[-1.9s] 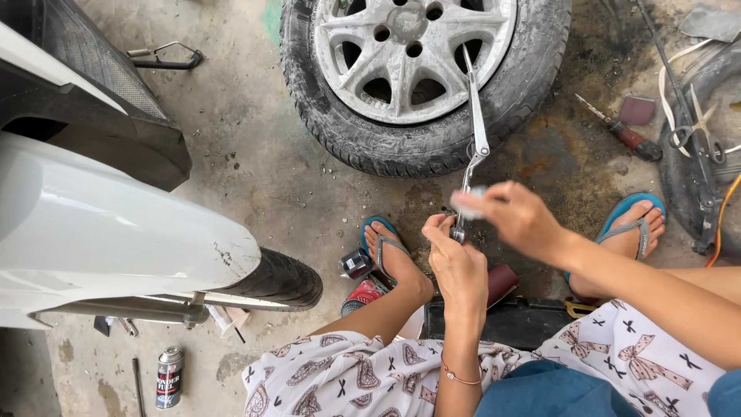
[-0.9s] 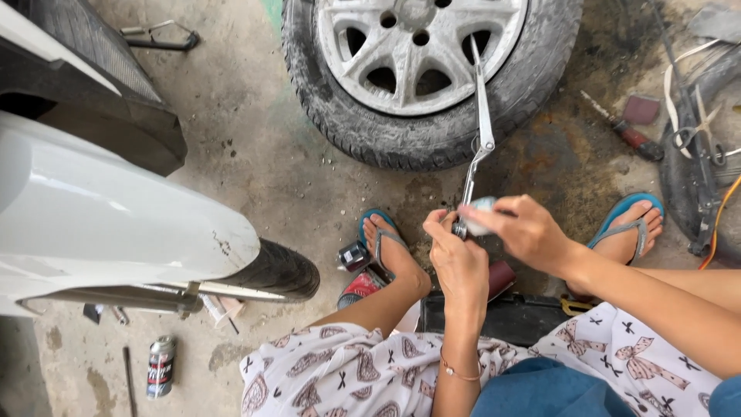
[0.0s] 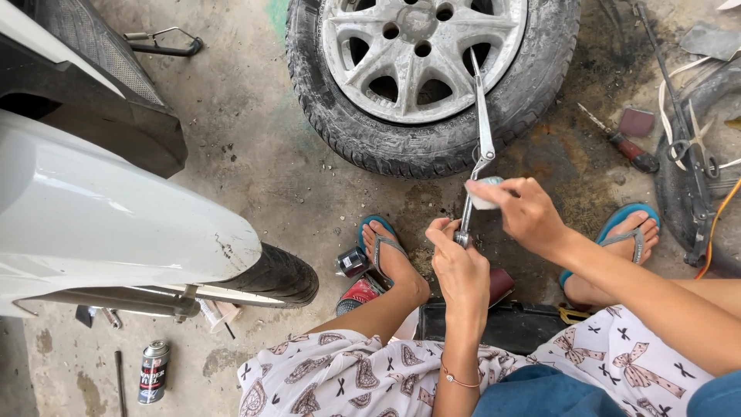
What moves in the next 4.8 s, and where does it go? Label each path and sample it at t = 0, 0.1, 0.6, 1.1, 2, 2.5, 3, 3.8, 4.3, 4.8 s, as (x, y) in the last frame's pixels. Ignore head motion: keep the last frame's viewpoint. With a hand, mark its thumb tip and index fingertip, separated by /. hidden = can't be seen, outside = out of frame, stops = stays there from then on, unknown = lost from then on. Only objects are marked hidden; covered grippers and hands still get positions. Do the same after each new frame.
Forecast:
silver metal wiper arm: (487, 149) (488, 151) (484, 151) (485, 152) (487, 150) (489, 150) (483, 152) (475, 152) stops
maroon sandpaper piece with grey backing: (486, 193) (477, 224) (524, 158) (528, 189) (473, 204) (476, 226) (520, 182) (480, 206) (499, 200) (491, 199)
left hand: (462, 247)/(447, 223) (462, 252)/(449, 224) (462, 242)/(449, 221) (467, 241)/(451, 218) (473, 237)/(454, 214) (472, 236)/(455, 216) (478, 230)/(451, 213) (466, 229)/(461, 209) (469, 222)/(471, 206) (461, 225)/(461, 208)
right hand: (493, 195)/(478, 186) (482, 235)/(468, 227) (516, 166)/(536, 124) (538, 177)/(525, 162) (487, 203)/(489, 216) (478, 231)/(483, 241) (522, 164)/(515, 167) (487, 218)/(488, 203) (511, 214)/(528, 199) (503, 209)/(514, 194)

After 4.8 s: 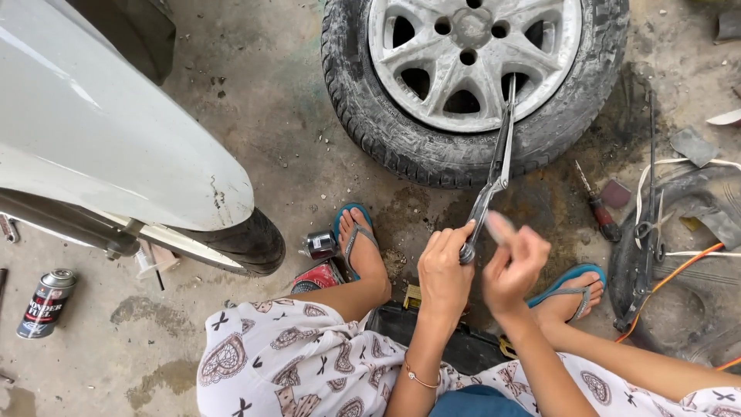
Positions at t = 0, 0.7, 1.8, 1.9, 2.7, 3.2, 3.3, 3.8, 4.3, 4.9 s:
maroon sandpaper piece with grey backing: (498, 227) (494, 224) (481, 232) (493, 220) (493, 232) (483, 227) (479, 233) (525, 185) (531, 209) (487, 209)
right hand: (507, 240)/(522, 229) (502, 234)/(487, 218) (486, 243)/(481, 234) (504, 232)/(497, 219) (506, 240)/(507, 228) (499, 240)/(500, 231) (496, 241)/(491, 234) (523, 188)/(541, 170) (550, 197)/(538, 187) (488, 224)/(492, 215)

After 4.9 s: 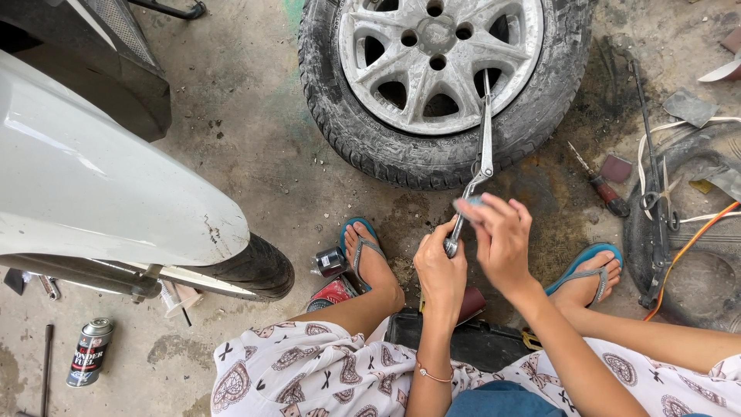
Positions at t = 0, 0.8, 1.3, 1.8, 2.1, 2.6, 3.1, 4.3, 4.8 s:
maroon sandpaper piece with grey backing: (470, 205) (469, 223) (473, 223) (487, 200) (480, 198) (478, 192) (474, 191) (472, 202) (466, 209)
right hand: (473, 219)/(476, 210) (458, 238)/(458, 207) (463, 235)/(455, 228) (480, 202)/(475, 196) (475, 203)/(476, 201) (474, 200)/(483, 195) (470, 197)/(475, 194) (466, 201)/(472, 200) (459, 211)/(466, 208)

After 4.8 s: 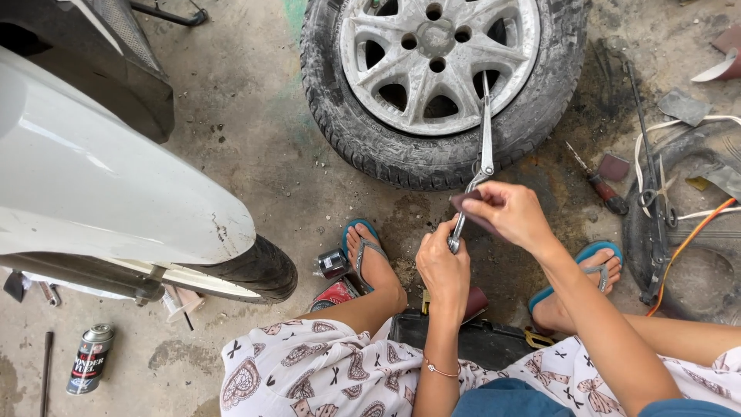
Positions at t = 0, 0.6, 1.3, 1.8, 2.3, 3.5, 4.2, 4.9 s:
maroon sandpaper piece with grey backing: (470, 206) (474, 191) (466, 200) (465, 204) (464, 206) (463, 196) (468, 187) (460, 201)
right hand: (463, 209)/(470, 206) (471, 191)/(476, 191) (461, 204)/(468, 201) (458, 210)/(465, 205) (461, 213)/(467, 206) (457, 203)/(463, 196) (465, 192)/(471, 186) (457, 204)/(465, 198)

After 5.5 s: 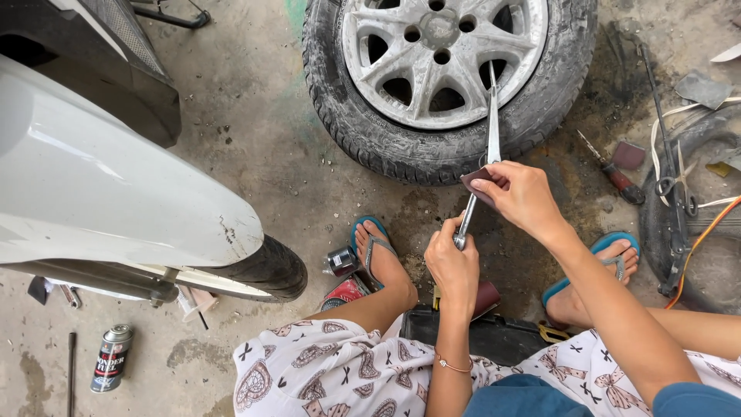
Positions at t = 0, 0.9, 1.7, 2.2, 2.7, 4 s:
maroon sandpaper piece with grey backing: (477, 183) (468, 199) (470, 197) (466, 211) (465, 208) (516, 173)
left hand: (463, 237)/(464, 223) (462, 237)/(465, 222) (463, 237)/(465, 223) (463, 238)/(464, 226) (465, 238)/(466, 226) (493, 224)/(497, 212)
right hand: (474, 186)/(481, 180) (465, 203)/(469, 197) (463, 201)/(469, 196) (464, 215)/(465, 206) (462, 215)/(463, 208) (511, 170)/(520, 169)

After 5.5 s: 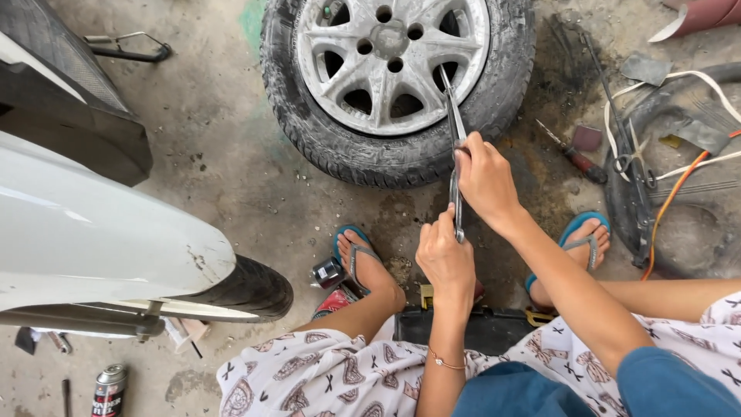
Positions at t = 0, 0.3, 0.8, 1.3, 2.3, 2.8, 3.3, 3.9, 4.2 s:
maroon sandpaper piece with grey backing: (461, 148) (461, 154) (460, 154) (487, 159) (458, 174) (461, 192) (460, 200) (463, 207) (476, 203)
right hand: (458, 154)/(462, 154) (455, 159)/(461, 159) (454, 155)/(460, 154) (485, 143)/(494, 142) (455, 168)/(459, 161) (452, 188)/(459, 180) (452, 192)/(458, 185) (455, 193)/(459, 188) (470, 206)/(476, 196)

